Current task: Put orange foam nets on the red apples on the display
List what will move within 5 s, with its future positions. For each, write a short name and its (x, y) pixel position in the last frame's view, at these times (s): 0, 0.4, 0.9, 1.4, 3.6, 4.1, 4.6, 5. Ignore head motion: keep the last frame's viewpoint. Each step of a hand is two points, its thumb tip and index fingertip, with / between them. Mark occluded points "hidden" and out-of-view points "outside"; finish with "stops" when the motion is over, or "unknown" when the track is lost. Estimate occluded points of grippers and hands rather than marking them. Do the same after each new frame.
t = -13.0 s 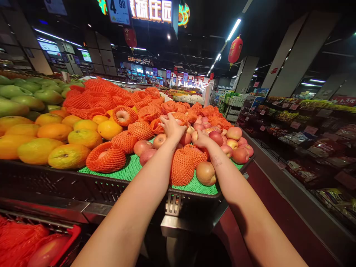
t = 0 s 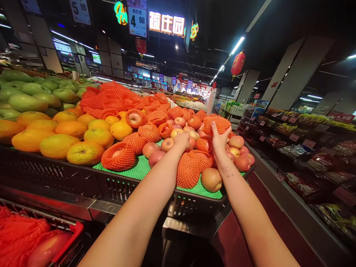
red apple: hidden (178, 121) (174, 115) (187, 118) (208, 128) stops
orange foam net: hidden hidden hidden hidden hidden hidden (136, 94) (179, 115)
apple in orange foam net: (216, 125) (207, 125) (188, 138) (190, 140) stops
left hand: (189, 151)/(189, 137) (187, 126)/(173, 117) (181, 119)/(166, 109) (193, 125)/(183, 111) unknown
right hand: (214, 123)/(226, 121) (198, 129)/(217, 115) (187, 148)/(182, 129) (192, 147)/(192, 129) (195, 131)/(210, 120) (195, 132)/(209, 120) (204, 125)/(210, 125) (202, 128)/(208, 125)

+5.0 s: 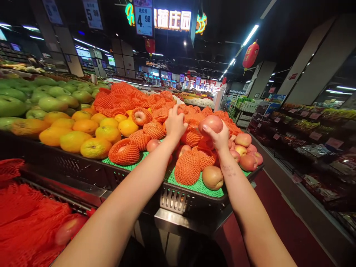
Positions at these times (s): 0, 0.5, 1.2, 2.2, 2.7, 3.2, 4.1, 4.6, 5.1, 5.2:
red apple: (211, 125) (198, 137) (202, 131) (213, 132) (208, 129) (203, 125) (202, 125) (196, 119) (199, 122) (199, 122)
orange foam net: (181, 112) (188, 124) (197, 141) (215, 129) (210, 128) (203, 122) (202, 124) (196, 117) (199, 120) (200, 120)
right hand: (202, 125)/(210, 122) (191, 145)/(194, 129) (195, 136)/(199, 123) (211, 130)/(216, 123) unknown

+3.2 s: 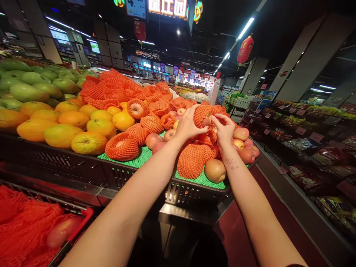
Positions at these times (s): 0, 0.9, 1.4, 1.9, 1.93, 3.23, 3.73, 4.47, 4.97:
red apple: (205, 119) (204, 118) (198, 112) (201, 115) (201, 115) (218, 118) (216, 119) (223, 117) (207, 117)
orange foam net: (205, 116) (204, 117) (198, 110) (201, 113) (201, 113) (220, 116) (215, 117) (224, 115) (207, 116)
red-yellow apple: (170, 136) (170, 136) (170, 136) (170, 136) (170, 136) (173, 137) (173, 136) (210, 137) (192, 142)
right hand: (211, 116)/(216, 116) (215, 117)/(210, 113) (206, 116)/(206, 111) (199, 124)/(206, 113) (198, 124)/(206, 113) (228, 115)/(216, 114) (231, 110)/(217, 110) (230, 112)/(227, 114) (215, 112)/(216, 113)

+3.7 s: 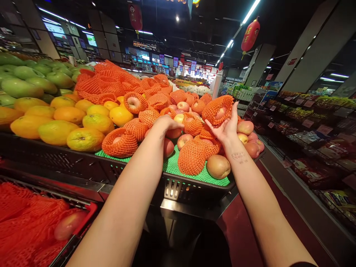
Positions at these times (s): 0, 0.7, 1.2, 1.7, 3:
red apple: (219, 112) (226, 109) (209, 110) (194, 106) (174, 123)
orange foam net: (218, 110) (227, 108) (209, 109) (194, 104) (174, 122)
red-yellow apple: (174, 131) (212, 131) (193, 137) (196, 134) (196, 134)
left hand: (184, 128)/(174, 122) (216, 144)/(215, 125) (210, 123)/(208, 101) (198, 110)/(188, 99) (178, 132)/(168, 114)
right hand: (235, 101)/(219, 102) (235, 104)/(231, 106) (217, 104)/(218, 106) (187, 135)/(206, 101) (194, 140)/(186, 128)

